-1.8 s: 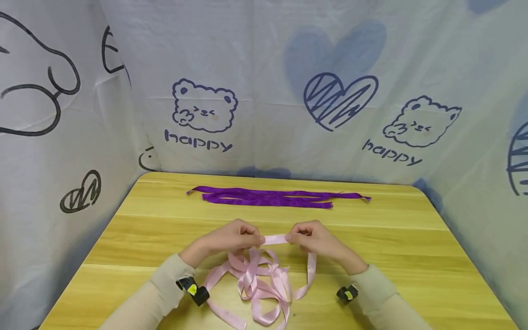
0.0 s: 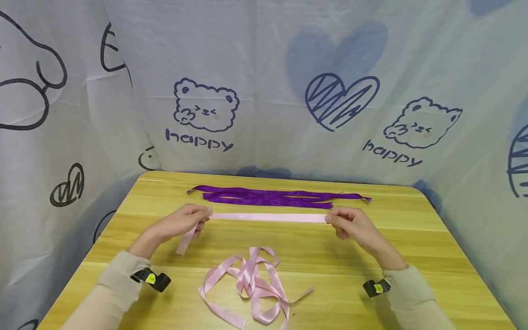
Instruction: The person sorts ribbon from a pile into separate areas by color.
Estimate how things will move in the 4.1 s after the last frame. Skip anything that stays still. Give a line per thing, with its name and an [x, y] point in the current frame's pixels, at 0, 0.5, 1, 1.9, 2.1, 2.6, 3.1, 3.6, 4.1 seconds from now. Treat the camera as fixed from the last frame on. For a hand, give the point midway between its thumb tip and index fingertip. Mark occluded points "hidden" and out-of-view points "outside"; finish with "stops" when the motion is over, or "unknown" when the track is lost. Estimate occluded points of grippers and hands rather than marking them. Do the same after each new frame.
pink satin ribbon: [264, 217] [265, 221] [266, 225] [268, 234] stops
left hand: [209, 214] [208, 223] [196, 228] [193, 232] [193, 232] [190, 230] [183, 228] [182, 220] [225, 220]
right hand: [322, 217] [325, 219] [331, 224] [341, 233] [342, 233] [345, 233] [348, 232] [353, 220] [308, 221]

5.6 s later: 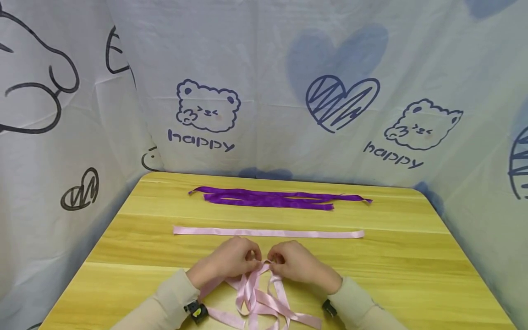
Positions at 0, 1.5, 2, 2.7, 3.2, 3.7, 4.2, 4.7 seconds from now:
pink satin ribbon: [256, 271] [245, 245] [246, 232] [244, 224] [250, 223] [263, 221] [269, 226] [271, 236]
left hand: [259, 257] [259, 238] [246, 231] [216, 225] [201, 225] [190, 223] [181, 228] [180, 234]
right hand: [268, 258] [269, 236] [282, 229] [305, 222] [321, 219] [337, 217] [351, 221] [356, 232]

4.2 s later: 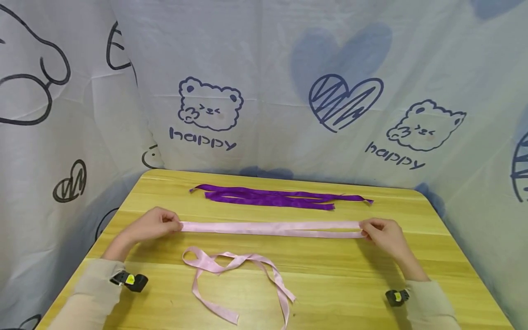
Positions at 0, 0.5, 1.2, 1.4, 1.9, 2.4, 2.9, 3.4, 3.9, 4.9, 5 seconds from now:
pink satin ribbon: [271, 225] [272, 236] [273, 239] stops
pink satin ribbon: [240, 260] [240, 260] [240, 260] [240, 260] [240, 260] [240, 260] [257, 259] [263, 265] [266, 264] [254, 252] [252, 250]
left hand: [182, 226] [181, 232] [179, 234] [179, 233] [174, 222] [215, 224] [256, 248] [258, 261] [264, 258] [249, 249] [245, 245]
right hand: [353, 221] [357, 232] [355, 238] [355, 238] [366, 231] [322, 233] [279, 253] [273, 268] [270, 263] [280, 254] [282, 253]

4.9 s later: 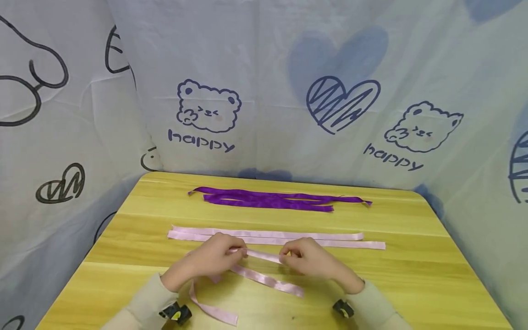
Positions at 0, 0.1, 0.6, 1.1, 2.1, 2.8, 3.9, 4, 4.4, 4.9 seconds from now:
pink satin ribbon: [252, 253] [250, 251] [244, 238] [247, 238] [259, 242] [258, 231] [265, 241] stops
left hand: [246, 250] [243, 246] [235, 235] [244, 234] [245, 238] [214, 225] [182, 234] [182, 236] [182, 240] [181, 240]
right hand: [277, 255] [280, 254] [287, 246] [278, 251] [276, 248] [299, 239] [341, 242] [344, 243] [349, 244] [348, 247]

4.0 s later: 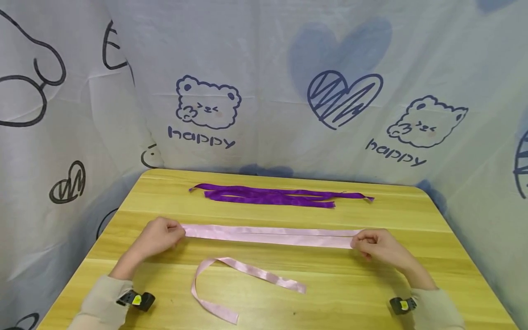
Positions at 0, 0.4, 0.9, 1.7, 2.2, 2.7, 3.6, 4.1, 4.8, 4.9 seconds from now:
pink satin ribbon: [226, 260] [226, 260] [226, 260] [226, 260] [226, 260] [226, 260] [236, 249] [238, 250] [247, 241] [248, 240]
left hand: [184, 233] [183, 237] [182, 238] [179, 224] [209, 237] [218, 251] [234, 251] [236, 251] [222, 242] [218, 241]
right hand: [346, 239] [350, 241] [350, 244] [361, 238] [329, 232] [292, 235] [243, 254] [247, 245] [279, 235] [284, 235]

